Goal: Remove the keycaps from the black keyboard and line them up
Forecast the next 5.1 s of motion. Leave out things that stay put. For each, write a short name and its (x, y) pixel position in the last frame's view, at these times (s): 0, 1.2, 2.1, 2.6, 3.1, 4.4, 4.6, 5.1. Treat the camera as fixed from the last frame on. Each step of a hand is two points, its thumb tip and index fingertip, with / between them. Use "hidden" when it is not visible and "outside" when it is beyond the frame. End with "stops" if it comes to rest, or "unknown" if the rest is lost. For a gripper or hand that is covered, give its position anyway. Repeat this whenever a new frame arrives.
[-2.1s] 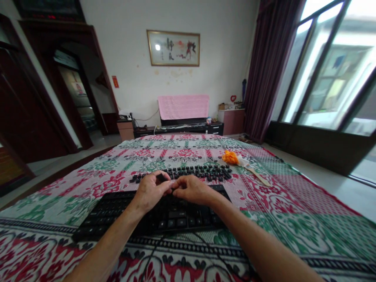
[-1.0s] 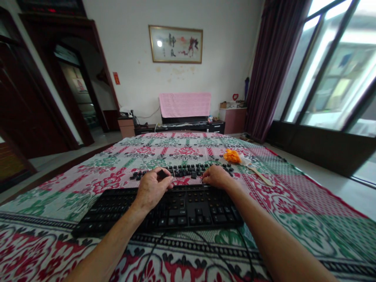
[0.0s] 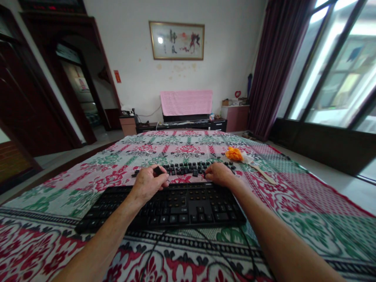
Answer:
keycap puller with black handle: (158, 171) (154, 182) (160, 187) (152, 188) (163, 187) (144, 174) stops
black keycap: hidden hidden hidden hidden hidden (175, 182) (199, 169) (195, 173)
left hand: (169, 175)/(167, 174) (166, 189)/(164, 191) (163, 196)/(163, 194) (160, 193)/(162, 194) (166, 191)/(168, 195) (158, 173)/(155, 177) stops
right hand: (210, 176)/(208, 179) (184, 182)/(182, 182) (181, 186)/(182, 183) (179, 186)/(182, 183) (179, 186)/(182, 183) (179, 185)/(175, 181) (200, 171)/(195, 169) (201, 173)/(197, 171)

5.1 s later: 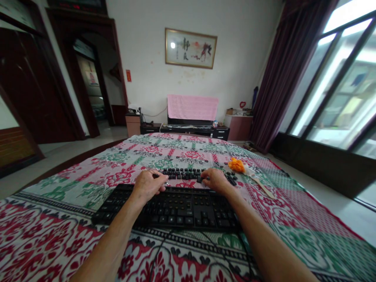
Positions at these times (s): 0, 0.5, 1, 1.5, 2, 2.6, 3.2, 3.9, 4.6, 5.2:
keycap puller with black handle: (156, 175) (156, 176) (154, 176) (150, 181) (160, 186) (162, 187) (163, 182) (162, 181) (168, 179) (160, 178)
black keycap: hidden hidden hidden hidden hidden hidden (168, 200) (171, 194) (181, 182) (199, 180)
left hand: (168, 176)/(165, 179) (168, 177)/(165, 179) (167, 176)/(163, 179) (161, 185)/(156, 190) (170, 192)/(164, 191) (168, 193)/(168, 192) (170, 186)/(169, 187) (172, 182)/(171, 184) (180, 177)/(180, 179) (172, 175)/(172, 177)
right hand: (205, 180)/(201, 178) (206, 183)/(202, 180) (206, 182)/(203, 180) (184, 187)/(182, 189) (183, 191)/(181, 189) (180, 191)/(178, 187) (182, 192)/(178, 187) (176, 200)/(175, 201) (185, 186)/(180, 185) (201, 180)/(199, 183)

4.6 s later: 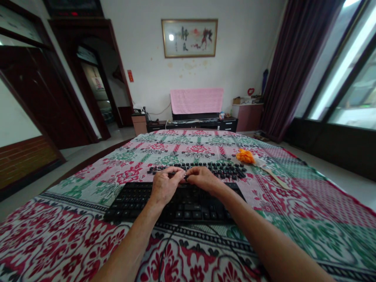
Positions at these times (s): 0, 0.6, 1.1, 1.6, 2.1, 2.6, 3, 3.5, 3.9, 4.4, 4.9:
keycap puller with black handle: (172, 175) (165, 174) (165, 173) (164, 173) (160, 172) (160, 172) (160, 172) (160, 172) (160, 172) (160, 172) (155, 176)
black keycap: (186, 177) (204, 173) (204, 178) (205, 175) hidden hidden hidden hidden hidden hidden hidden
left hand: (183, 172)/(184, 174) (176, 171)/(176, 172) (177, 171)/(176, 172) (176, 169)/(175, 171) (172, 169)/(171, 171) (173, 169)/(172, 171) (173, 169)/(172, 171) (173, 169)/(171, 172) (172, 169)/(171, 171) (172, 170)/(171, 172) (167, 180)/(165, 181)
right hand: (190, 180)/(185, 180) (206, 174)/(205, 177) (208, 179)/(204, 181) (209, 177)/(205, 177) (206, 179)/(203, 179) (209, 179)/(207, 181) (208, 180)/(207, 181) (209, 178)/(208, 181) (209, 178)/(206, 178) (205, 174)/(205, 177) (189, 182)/(192, 189)

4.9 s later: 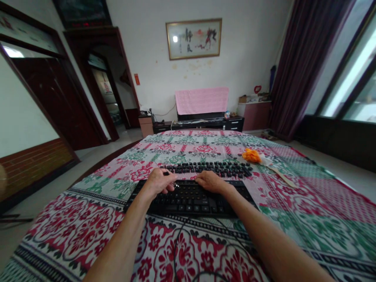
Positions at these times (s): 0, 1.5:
keycap puller with black handle: (166, 174) (177, 182)
left hand: (177, 177)/(175, 178) (180, 189)/(183, 185)

